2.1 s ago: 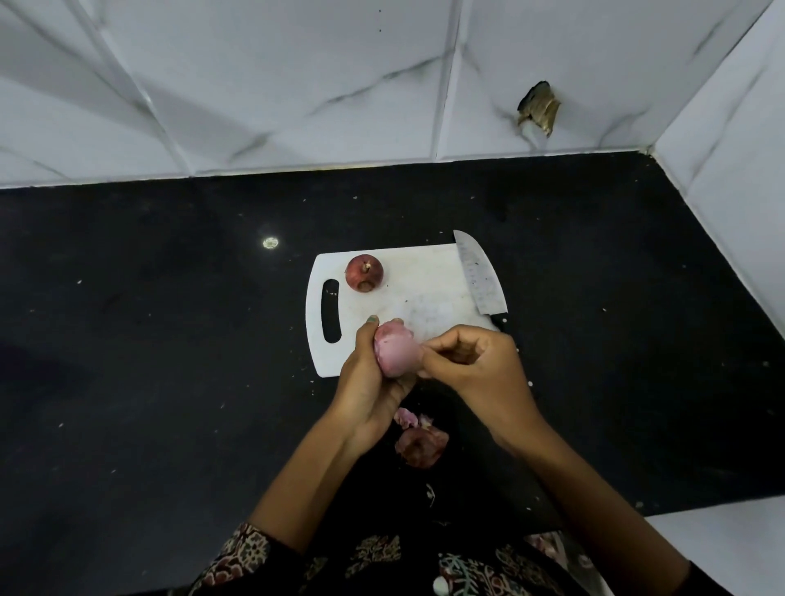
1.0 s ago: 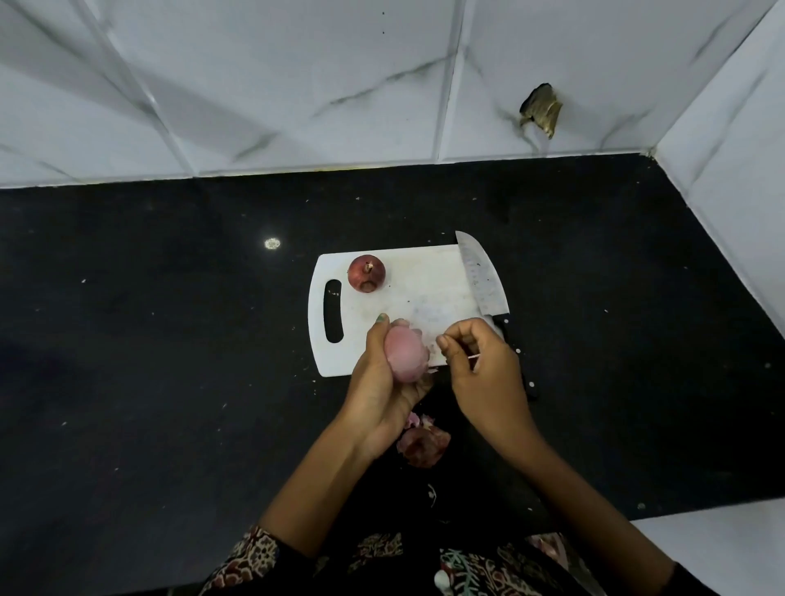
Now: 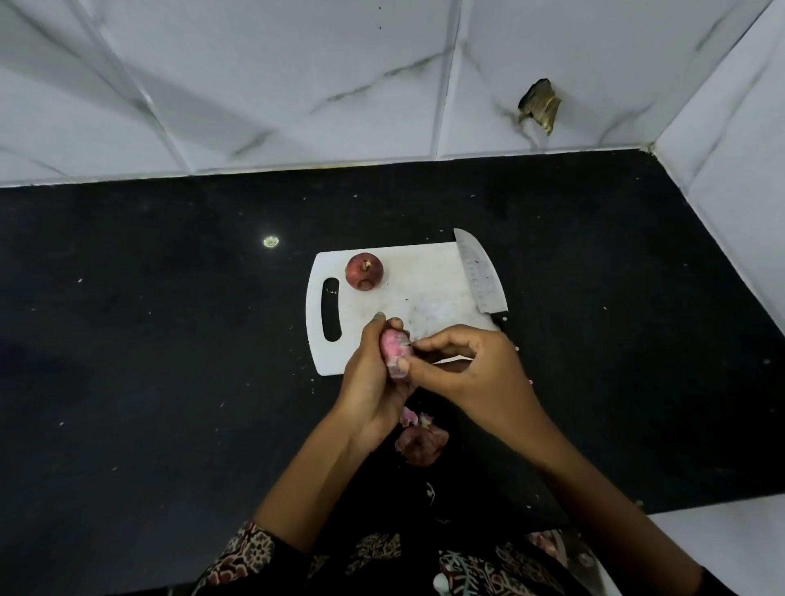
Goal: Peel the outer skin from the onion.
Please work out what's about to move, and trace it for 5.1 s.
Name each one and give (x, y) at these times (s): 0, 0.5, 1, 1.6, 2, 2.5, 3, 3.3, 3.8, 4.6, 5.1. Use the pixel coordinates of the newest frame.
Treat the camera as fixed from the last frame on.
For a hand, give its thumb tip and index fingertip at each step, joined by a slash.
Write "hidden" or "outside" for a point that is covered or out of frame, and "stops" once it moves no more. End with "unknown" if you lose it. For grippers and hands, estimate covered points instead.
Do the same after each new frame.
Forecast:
partly peeled red onion: (396, 351) (396, 348) (406, 354) (399, 354) (393, 351) (405, 354) (414, 337) (414, 337) (411, 333) (410, 343) (403, 343)
left hand: (385, 314)/(405, 332) (385, 305)/(406, 328) (392, 307)/(413, 333) (384, 309)/(410, 333) (364, 305)/(405, 326) (389, 309)/(412, 328) (400, 320)/(430, 325) (426, 323)/(423, 330) (410, 318)/(414, 318) (410, 326)/(415, 326) (395, 324)/(422, 324)
right hand: (403, 363)/(408, 349) (403, 365)/(408, 346) (431, 347)/(432, 345) (404, 373)/(409, 352) (397, 373)/(406, 351) (444, 338)/(444, 341) (422, 346)/(430, 330) (421, 347)/(429, 332) (420, 340)/(431, 330) (434, 344)/(441, 347) (452, 364)/(443, 360)

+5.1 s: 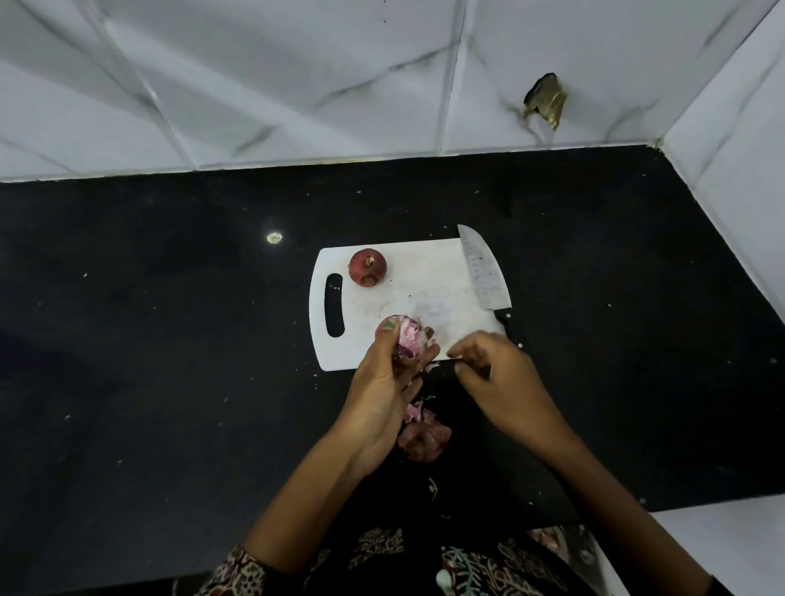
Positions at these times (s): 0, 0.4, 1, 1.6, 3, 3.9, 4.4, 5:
left hand: (398, 320)/(425, 321) (408, 327)/(431, 338) (394, 323)/(428, 340) (396, 312)/(426, 328) (414, 320)/(431, 336) (376, 302)/(408, 330) (414, 321)/(417, 327) (414, 327)/(415, 332)
right hand: (455, 360)/(446, 356) (413, 349)/(414, 343) (436, 338)/(439, 334) (411, 348)/(418, 333) (448, 343)/(436, 324) (447, 379)/(435, 375) (417, 344)/(424, 333) (421, 347)/(429, 337)

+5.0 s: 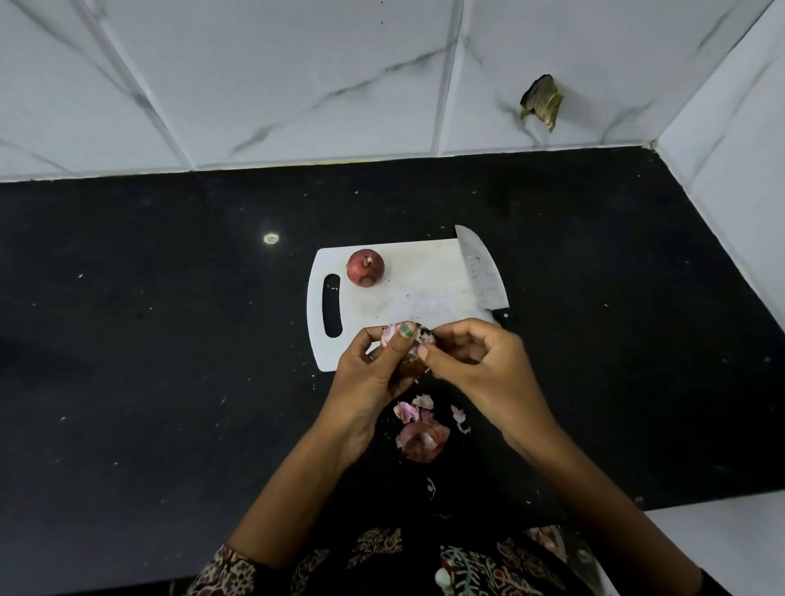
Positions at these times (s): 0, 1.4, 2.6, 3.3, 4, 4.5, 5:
left hand: (412, 327)/(412, 331) (396, 327)/(411, 335) (392, 332)/(418, 345) (402, 330)/(416, 345) (397, 327)/(403, 340) stops
right hand: (419, 347)/(427, 337) (432, 347)/(436, 352) (437, 353)/(438, 356) (418, 365)/(419, 346) (414, 354)/(423, 354) (424, 351)/(428, 344) (439, 356)/(432, 344)

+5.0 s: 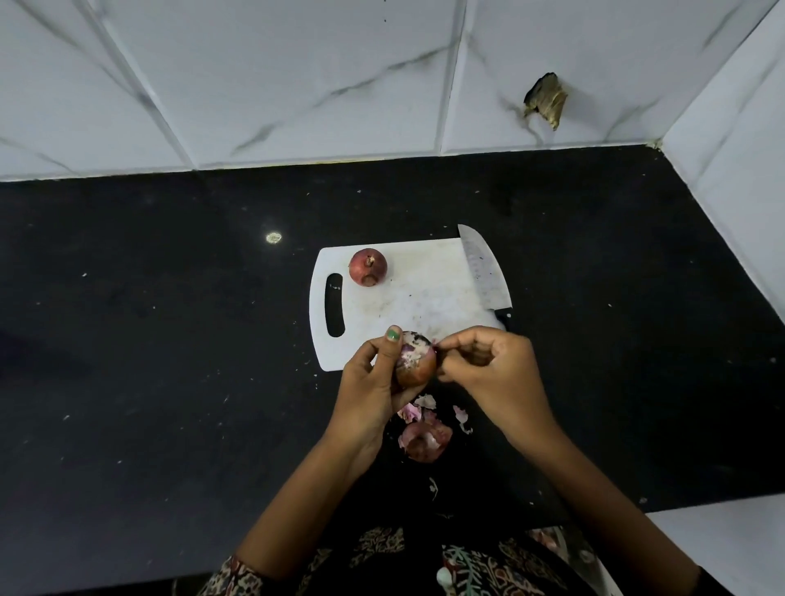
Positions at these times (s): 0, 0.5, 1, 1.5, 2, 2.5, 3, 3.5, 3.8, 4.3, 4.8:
left hand: (396, 327)/(415, 343) (395, 325)/(420, 340) (393, 332)/(397, 332) (393, 332)/(407, 337) (383, 328)/(414, 336) (383, 326)/(404, 340) (384, 329)/(405, 336) (388, 330)/(406, 337) (391, 333)/(400, 343) (403, 338)/(405, 342) (414, 342)/(407, 340)
right hand: (442, 355)/(435, 344) (441, 356)/(434, 344) (419, 353)/(422, 352) (436, 355)/(436, 349) (447, 343)/(449, 351) (413, 358)/(419, 345) (423, 355)/(425, 346) (435, 355)/(432, 347) (413, 362)/(415, 349) (417, 366)/(418, 352) (427, 369)/(420, 346)

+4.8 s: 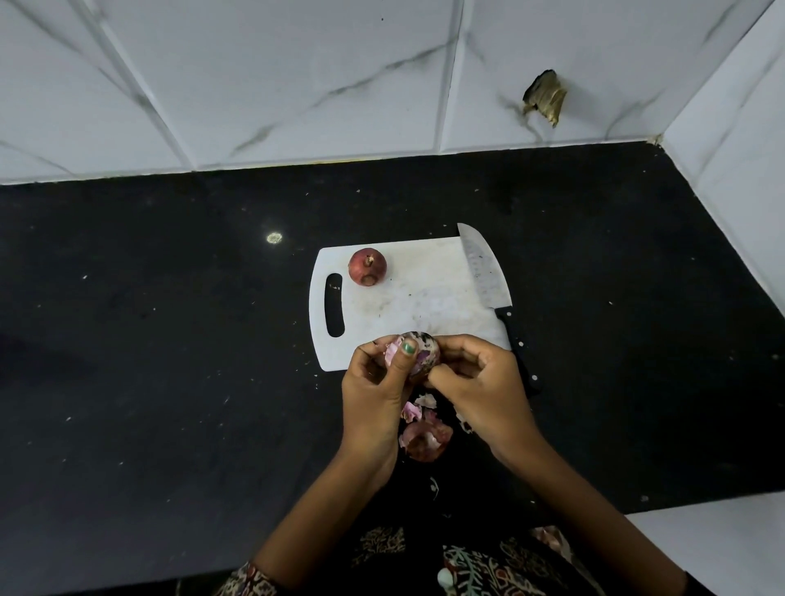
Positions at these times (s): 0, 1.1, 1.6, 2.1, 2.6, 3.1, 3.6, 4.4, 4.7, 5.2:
partly peeled red onion: (413, 356) (407, 351) (410, 354) (404, 351) (409, 367) (392, 367) (405, 357) (420, 358) stops
left hand: (413, 341)/(406, 339) (385, 332)/(407, 335) (392, 334)/(413, 344) (392, 329)/(411, 337) (391, 332)/(428, 339) (372, 328)/(407, 338) (390, 341)/(439, 358) (414, 340)/(421, 350) (415, 343)/(425, 349) (400, 333)/(430, 351)
right hand: (427, 369)/(419, 346) (442, 373)/(426, 362) (421, 360)/(425, 347) (406, 363)/(419, 348) (428, 362)/(418, 349) (417, 362)/(416, 357) (408, 367)/(409, 337) (452, 349)/(437, 340) (432, 354)/(431, 345) (454, 355)/(443, 356)

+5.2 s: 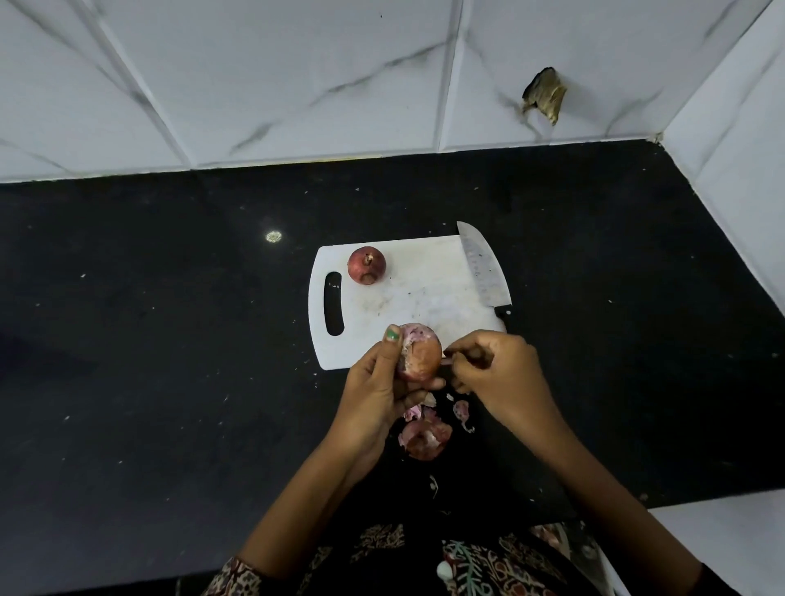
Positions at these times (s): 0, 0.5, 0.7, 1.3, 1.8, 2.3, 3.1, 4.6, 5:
partly peeled red onion: (418, 353) (418, 354) (415, 354) (404, 350) (404, 349) (413, 341) (398, 335) (415, 346) (412, 343)
left hand: (399, 331)/(430, 349) (411, 337)/(418, 349) (402, 333)/(419, 346) (387, 324)/(417, 347) (382, 325)/(428, 352) (390, 318)/(431, 344) (378, 317)/(415, 338) (402, 335)/(408, 346) (396, 332)/(409, 343)
right hand: (453, 353)/(442, 355) (422, 347)/(426, 340) (440, 348)/(430, 338) (438, 358)/(432, 344) (410, 366)/(426, 351) (407, 367)/(428, 326) (419, 382)/(424, 382) (433, 355)/(430, 344) (421, 356)/(425, 338)

